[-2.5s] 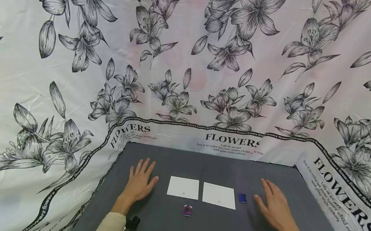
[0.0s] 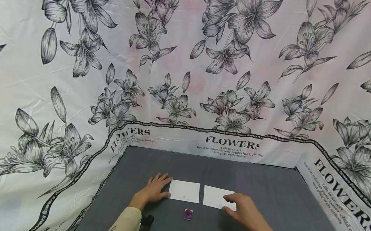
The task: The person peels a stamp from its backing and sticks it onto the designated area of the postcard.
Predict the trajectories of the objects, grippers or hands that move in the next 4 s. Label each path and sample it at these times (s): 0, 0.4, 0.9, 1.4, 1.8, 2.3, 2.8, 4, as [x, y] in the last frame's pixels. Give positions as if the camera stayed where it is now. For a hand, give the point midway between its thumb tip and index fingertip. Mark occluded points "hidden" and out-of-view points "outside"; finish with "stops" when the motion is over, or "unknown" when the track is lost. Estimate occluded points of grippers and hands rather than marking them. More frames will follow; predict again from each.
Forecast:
purple stamp: [188, 214] [188, 214] [188, 214] [188, 214] [187, 215] [187, 217] [185, 214] [184, 204]
right hand: [226, 202] [215, 203] [201, 208] [193, 212] [194, 210] [195, 211] [192, 208] [192, 199]

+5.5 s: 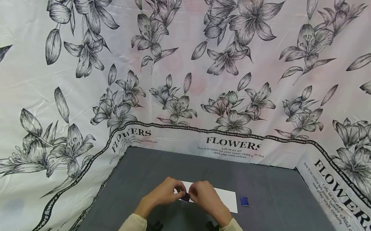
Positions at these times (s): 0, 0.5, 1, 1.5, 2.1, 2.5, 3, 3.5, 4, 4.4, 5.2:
purple stamp: [185, 198] [185, 193] [186, 193] [186, 191] stops

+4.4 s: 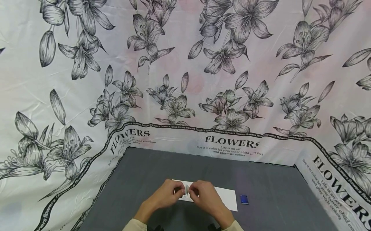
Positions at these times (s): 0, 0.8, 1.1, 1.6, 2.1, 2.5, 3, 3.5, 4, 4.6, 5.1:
small white stamp backing paper: [188, 190] [192, 190] [193, 192] [188, 202] [183, 213] [182, 219] [185, 219] stops
right hand: [193, 191] [198, 191] [199, 194] [194, 202] [189, 213] [188, 217] [192, 217] [193, 215] [194, 206] [194, 198] [192, 196]

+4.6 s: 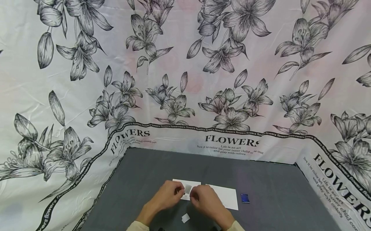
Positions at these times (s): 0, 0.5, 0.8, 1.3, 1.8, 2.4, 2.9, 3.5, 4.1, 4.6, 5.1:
purple stamp: [188, 189] [188, 193] [188, 194] [188, 194] [189, 195] [189, 195] [190, 192] [192, 185] [195, 181] stops
left hand: [187, 191] [189, 194] [190, 196] [191, 195] [190, 192] [190, 191] [191, 189] [193, 182] [196, 179] stops
right hand: [194, 197] [192, 195] [192, 196] [192, 195] [193, 193] [195, 192] [196, 189] [198, 183] [201, 180] [202, 181] [203, 182]

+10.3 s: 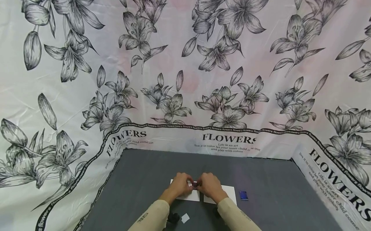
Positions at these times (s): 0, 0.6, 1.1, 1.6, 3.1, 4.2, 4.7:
left hand: [196, 184] [195, 184] [194, 182] [196, 176] [208, 189] stops
right hand: [200, 185] [201, 186] [201, 185] [208, 180] [233, 178] [245, 186] [247, 192]

